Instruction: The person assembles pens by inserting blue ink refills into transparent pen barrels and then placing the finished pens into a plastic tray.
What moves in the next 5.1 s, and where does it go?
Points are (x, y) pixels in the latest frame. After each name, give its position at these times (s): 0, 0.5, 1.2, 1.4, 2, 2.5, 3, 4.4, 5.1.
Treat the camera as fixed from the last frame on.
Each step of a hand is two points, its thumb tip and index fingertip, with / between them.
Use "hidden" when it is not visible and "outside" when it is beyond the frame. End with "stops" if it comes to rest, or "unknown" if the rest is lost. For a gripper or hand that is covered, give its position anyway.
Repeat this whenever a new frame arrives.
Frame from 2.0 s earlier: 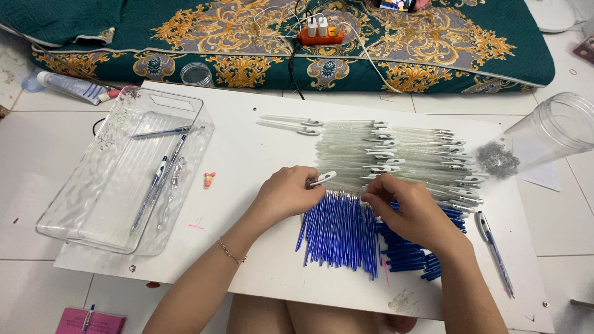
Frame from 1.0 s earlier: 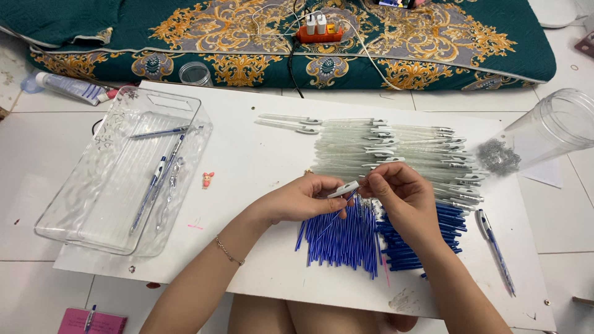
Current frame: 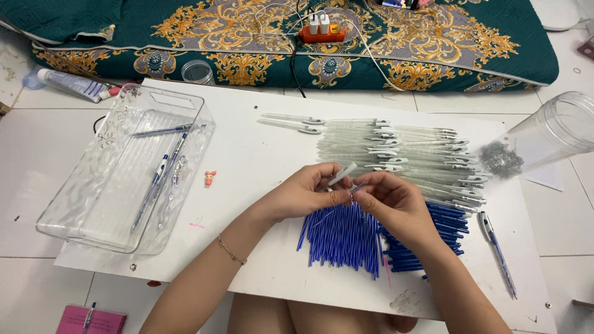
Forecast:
clear pen barrel with white clip: (332, 182) (335, 182) (342, 189) (342, 192) (344, 192) (339, 175) (342, 179) (339, 193) (337, 180)
blue ink refill: (364, 186) (381, 176) (400, 163) (403, 161) (395, 170) hidden hidden hidden hidden
dark blue pen insert: hidden hidden hidden hidden hidden (404, 219) (396, 230) (388, 193) (388, 181)
left hand: (357, 198)/(356, 191) (353, 180)/(351, 186) (349, 183)/(358, 194) (352, 188)/(356, 198) (358, 194)/(363, 200) (343, 176)/(353, 178) (347, 178)/(356, 181) (354, 196)/(362, 190) (353, 186)/(357, 174)
right hand: (355, 194)/(356, 184) (388, 178)/(388, 174) (387, 171)/(385, 167) (384, 175)/(379, 171) (381, 187)/(365, 180) (390, 221)/(384, 223) (384, 241)/(388, 235) (384, 187)/(377, 192) (377, 189)/(377, 169)

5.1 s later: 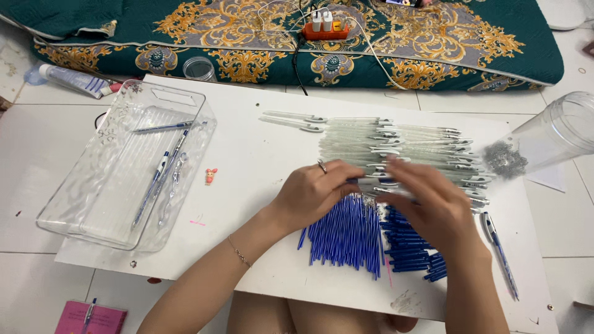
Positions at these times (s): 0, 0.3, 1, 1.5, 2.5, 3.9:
clear pen barrel with white clip: (342, 180) (340, 176) (341, 178) (340, 179) (159, 128) (167, 126)
clear pen barrel with white clip: (291, 124) (291, 124) (291, 124) (291, 124) (291, 124) (298, 136)
left hand: (358, 186)/(362, 174) (352, 179)/(358, 169) (356, 186)/(361, 162) (355, 186)/(360, 169) (179, 137)/(170, 135) (295, 143)/(300, 137)
right hand: (382, 190)/(383, 170) (405, 181)/(397, 174) (382, 182)/(372, 177) (380, 184)/(372, 180) (361, 193)/(353, 178) (338, 225)/(331, 228)

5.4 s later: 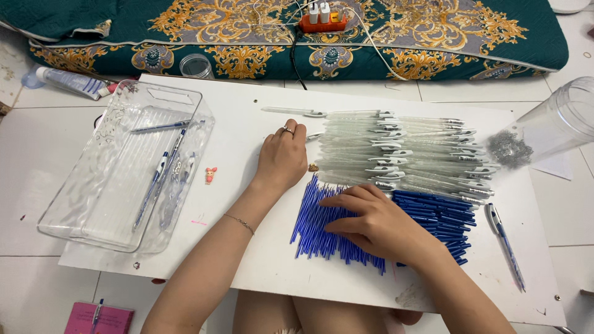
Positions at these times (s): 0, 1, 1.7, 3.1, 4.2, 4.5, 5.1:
clear pen barrel with white clip: (297, 139) (295, 142) (342, 200) (337, 192) (327, 173) (327, 173) (331, 169)
blue ink refill: hidden hidden (384, 194) (399, 201) (415, 175) (420, 178) (364, 159)
left hand: (296, 146)/(300, 138) (296, 144)/(299, 140) (363, 204)/(370, 196) (363, 188)/(355, 188) (363, 185)/(346, 164) (361, 183)/(346, 166) (353, 169)/(353, 164)
right hand: (336, 228)/(328, 232) (371, 215)/(371, 202) (366, 199)/(360, 186) (397, 202)/(370, 190) (435, 165)/(398, 170) (439, 168)/(400, 172) (375, 196)/(367, 177)

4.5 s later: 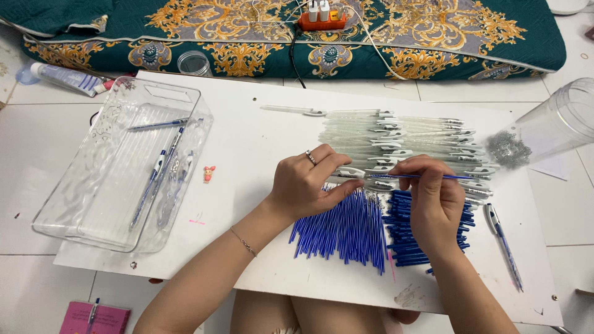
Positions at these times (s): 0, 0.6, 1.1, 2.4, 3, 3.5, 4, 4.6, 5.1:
clear pen barrel with white clip: (329, 171) (332, 166) (329, 159) (341, 167) (339, 167) (339, 170) (336, 166) stops
blue ink refill: (420, 176) (365, 157) hidden hidden hidden hidden hidden hidden hidden
dark blue pen insert: hidden hidden (412, 215) (404, 185) (396, 185) (396, 187) (399, 184) (385, 177) hidden
left hand: (362, 181)/(347, 164) (354, 167)/(354, 162) (345, 161)/(346, 154) (358, 171)/(366, 163) (351, 169)/(361, 169) (355, 169)/(363, 171) (346, 163)/(361, 166) (346, 165)/(353, 162) (348, 167)/(355, 164)
right hand: (440, 167)/(400, 170) (376, 194)/(368, 175) (413, 223)/(408, 211) (390, 171)/(385, 170) (383, 180)/(382, 177) (368, 183)/(379, 166) (386, 170)/(382, 170) (379, 171)/(377, 169) (374, 174)/(373, 173)

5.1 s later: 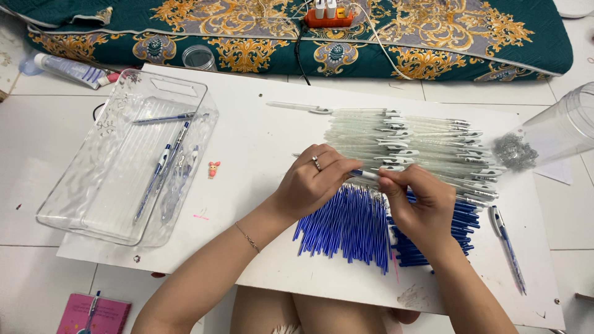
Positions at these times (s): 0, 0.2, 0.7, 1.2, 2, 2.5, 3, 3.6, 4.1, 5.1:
clear pen barrel with white clip: (340, 167) (340, 168) (338, 170) (338, 170) (337, 169) (337, 171) (333, 162) (164, 119) (160, 147) (160, 147)
left hand: (353, 165)/(361, 163) (354, 165)/(363, 164) (358, 164)/(364, 167) (357, 166)/(365, 163) (358, 169)/(363, 164) (357, 169)/(363, 165) (361, 165)/(359, 169) (180, 140)/(171, 124) (292, 125)/(301, 95) (281, 116)/(285, 113)
right hand: (379, 174)/(379, 173) (384, 173)/(377, 178) (392, 173)/(379, 160) (394, 173)/(379, 157) (389, 177)/(370, 167) (384, 181)/(368, 173) (383, 181)/(371, 161) (366, 186)/(356, 169) (367, 201)/(355, 199) (392, 186)/(385, 182)

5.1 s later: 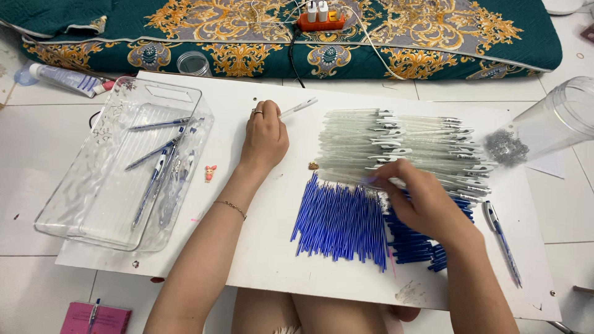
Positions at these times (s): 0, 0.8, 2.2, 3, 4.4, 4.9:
clear pen barrel with white clip: (288, 112) (285, 113) (329, 176) (329, 162) (337, 175) (350, 184)
blue ink refill: (382, 179) (379, 195) (387, 190) (382, 198) (422, 172) (452, 173)
left hand: (275, 119)/(278, 117) (282, 121)/(282, 116) (367, 176)/(367, 174) (356, 164)/(365, 166) (370, 187)/(370, 174) (377, 188)/(367, 195)
right hand: (385, 185)/(377, 181) (375, 200)/(379, 194) (367, 186)/(366, 184) (379, 202)/(376, 199) (408, 165)/(378, 178) (446, 166)/(407, 168)

